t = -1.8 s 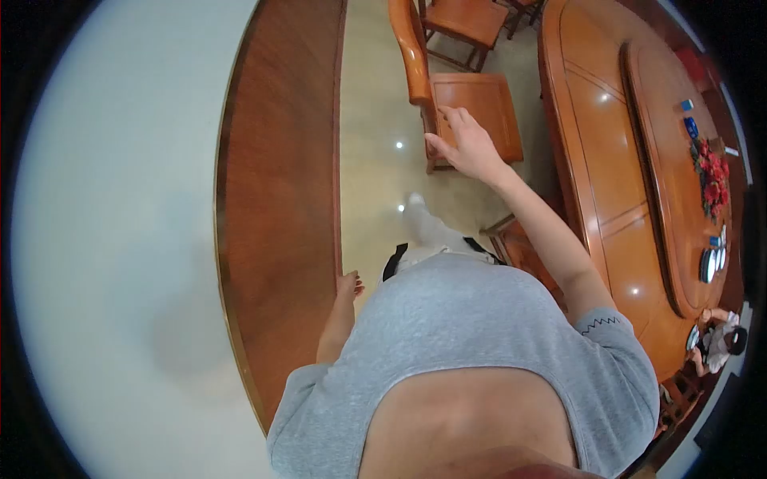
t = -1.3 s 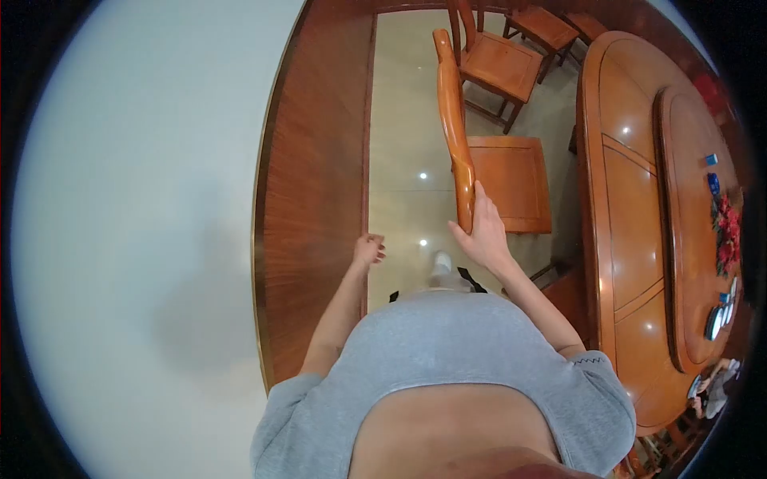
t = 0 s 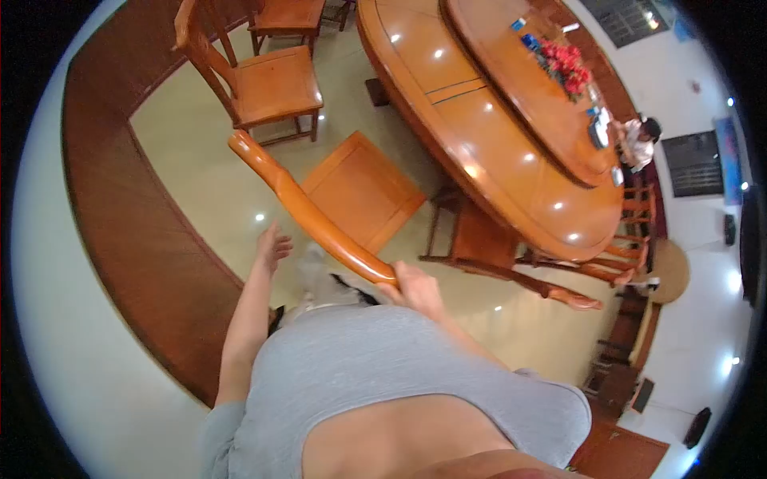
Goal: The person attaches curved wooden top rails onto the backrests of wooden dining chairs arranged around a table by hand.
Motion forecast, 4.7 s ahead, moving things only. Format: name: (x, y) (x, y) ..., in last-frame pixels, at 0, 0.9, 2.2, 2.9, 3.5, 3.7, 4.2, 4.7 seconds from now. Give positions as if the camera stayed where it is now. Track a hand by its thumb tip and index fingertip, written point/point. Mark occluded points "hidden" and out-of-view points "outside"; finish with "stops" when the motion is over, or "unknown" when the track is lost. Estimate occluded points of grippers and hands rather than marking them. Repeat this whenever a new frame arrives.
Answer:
wooden dining chair: (348, 204) (364, 198) (349, 181) (372, 174) (397, 162) (403, 162) (405, 164) (404, 172)
left hand: (276, 222)/(282, 228) (292, 163)/(300, 175) (313, 148)/(310, 154) (342, 125)/(337, 131) (374, 104)/(373, 112) (385, 103)/(384, 111) (391, 104)/(392, 111) (399, 101)/(398, 104)
right hand: (377, 285)/(398, 272) (394, 265)/(407, 264) (414, 229)/(404, 229) (420, 217)/(413, 218) (456, 192)/(451, 192) (462, 191)/(455, 191) (472, 180)/(464, 182) (471, 176)/(466, 178)

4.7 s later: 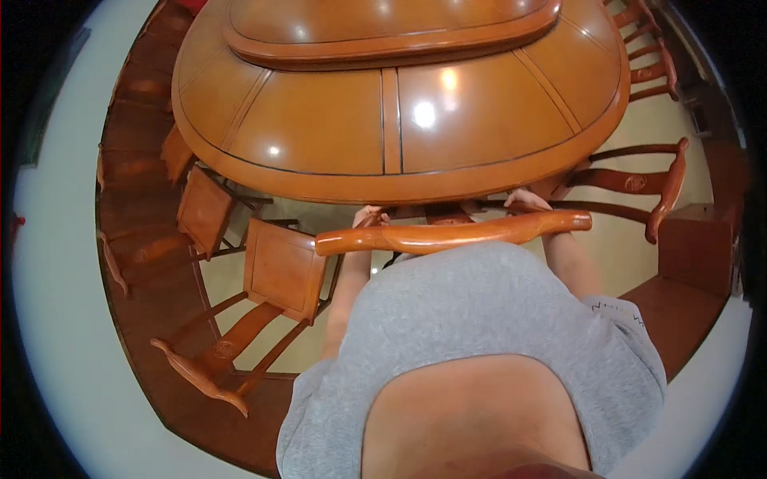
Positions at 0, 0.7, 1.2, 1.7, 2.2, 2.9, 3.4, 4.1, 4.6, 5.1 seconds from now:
wooden dining chair: (448, 218) (447, 228) (451, 234) (459, 209) (421, 187) stops
wooden dining chair: (273, 287) (273, 287) (273, 287) (273, 287) (273, 287) (273, 287) (263, 289) (253, 297) (256, 298) (276, 291)
left hand: (376, 204)/(379, 209) (378, 206)/(379, 211) (378, 206)/(380, 208) (374, 231)/(375, 230) (376, 368)/(381, 372) (383, 401)/(387, 400) (289, 423)/(292, 421) (234, 386)/(238, 385) (178, 335)/(186, 329) (186, 314)/(198, 318)
right hand: (512, 199)/(509, 203) (512, 202)/(511, 203) (511, 199)/(509, 202) (489, 190)/(485, 200) (422, 272)/(424, 274) (293, 354)/(302, 345) (222, 393)/(226, 385) (221, 396)/(220, 377) (224, 389)/(223, 385) (229, 384)/(227, 382)

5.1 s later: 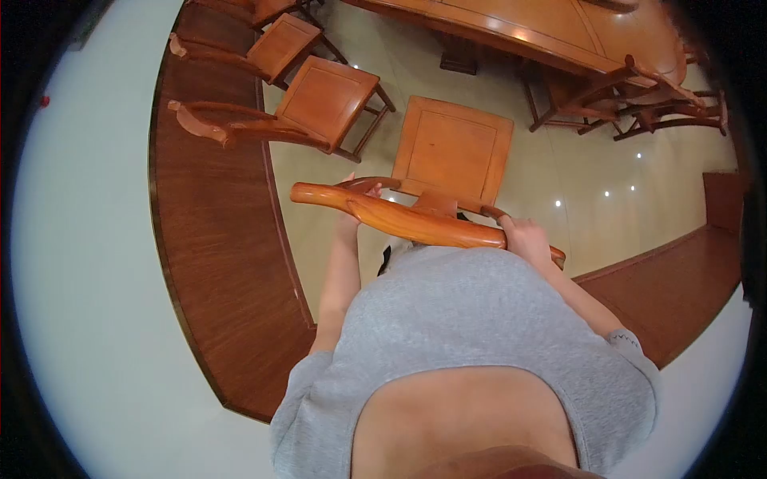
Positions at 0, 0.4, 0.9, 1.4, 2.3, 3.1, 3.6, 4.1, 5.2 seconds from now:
wooden dining chair: (446, 180) (446, 175) (448, 157) (449, 151) (451, 139) (462, 118) (466, 101) (461, 87) (458, 100)
left hand: (351, 173)/(372, 179) (350, 160)/(376, 164) (364, 129)/(373, 128) (378, 112)/(386, 117) (364, 121)/(374, 124) (396, 83)/(400, 96) (397, 61)/(399, 71) (398, 29)/(404, 36) (400, 40)/(403, 44)
right hand: (504, 241)/(508, 231) (522, 229)/(524, 212) (534, 164)/(531, 145) (533, 120)/(532, 103) (548, 104)/(546, 88) (534, 143)/(536, 129) (531, 104)/(532, 93) (536, 54)/(535, 45) (538, 32)/(537, 22)

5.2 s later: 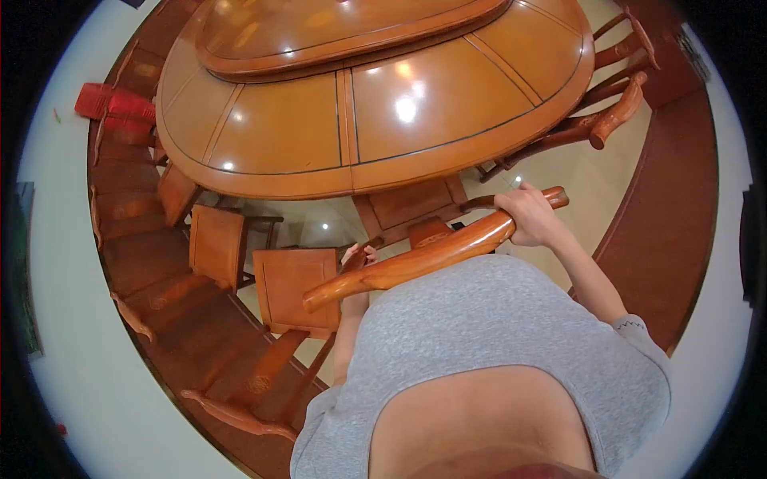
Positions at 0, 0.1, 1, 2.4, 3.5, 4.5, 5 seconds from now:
wooden dining chair: (422, 228) (422, 226) (418, 219) (415, 200) (417, 186) (399, 219) (399, 219)
left hand: (357, 246)/(364, 250) (357, 246)/(365, 250) (362, 253)/(370, 257) (396, 363)/(399, 363) (409, 412)/(409, 409) (378, 426)/(381, 423) (279, 423)/(283, 420)
right hand: (514, 225)/(511, 213) (514, 226)/(512, 214) (519, 239)/(516, 229) (509, 243)/(500, 229) (490, 266)/(506, 240) (288, 450)/(279, 435) (287, 442)/(280, 429)

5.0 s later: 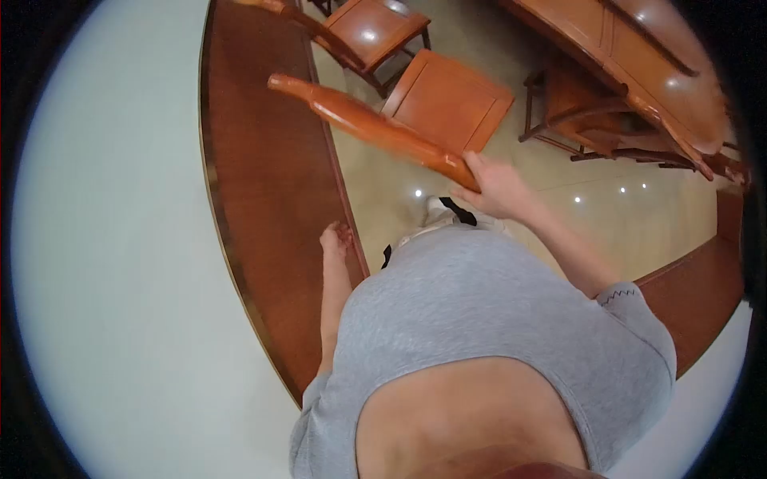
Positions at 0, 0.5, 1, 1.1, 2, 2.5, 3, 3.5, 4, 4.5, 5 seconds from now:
wooden dining chair: (429, 122) (430, 130) (430, 128) (430, 129) (432, 122) (430, 129) (436, 119) (438, 115) (442, 116) (443, 111) (444, 110)
left hand: (335, 220)/(340, 221) (327, 95)/(344, 95) (357, 84)/(360, 91) (358, 82)/(359, 88) (366, 79)/(363, 88) (364, 85)/(362, 90) (373, 69)/(370, 71) (378, 56)/(374, 58) (380, 50)/(379, 56) (390, 35)/(388, 36) (390, 40)/(390, 48)
right hand: (458, 191)/(468, 160) (463, 171)/(475, 149) (463, 165)/(473, 149) (464, 166)/(472, 149) (465, 161)/(474, 145) (465, 158)/(472, 143) (489, 124)/(497, 110) (510, 97)/(517, 84) (530, 75)/(538, 59) (544, 65)/(550, 51) (546, 58)/(553, 42)

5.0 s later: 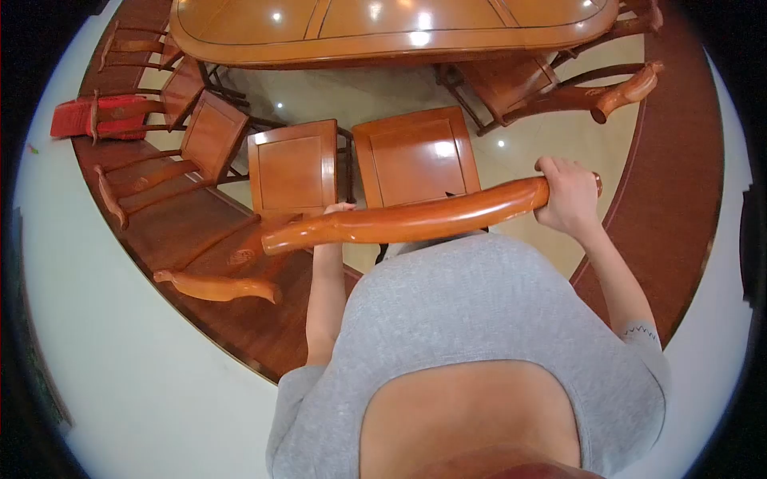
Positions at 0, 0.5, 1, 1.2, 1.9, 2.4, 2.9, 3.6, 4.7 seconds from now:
wooden dining chair: (419, 187) (396, 204) (378, 178) (368, 161) (368, 96) (364, 84) stops
left hand: (346, 200)/(356, 208) (337, 197)/(345, 207) (321, 170)/(325, 181) (314, 164)/(319, 174) (314, 104)/(317, 112) (310, 102)/(313, 109) (308, 95)/(312, 101) (309, 99)/(312, 103) (313, 101)/(324, 107)
right hand: (546, 196)/(545, 174) (534, 230)/(536, 220) (512, 225)/(512, 213) (498, 183)/(498, 170) (486, 94)/(482, 82) (469, 72)/(467, 61) (461, 59)/(457, 47) (463, 67)/(457, 52) (458, 69)/(455, 54)

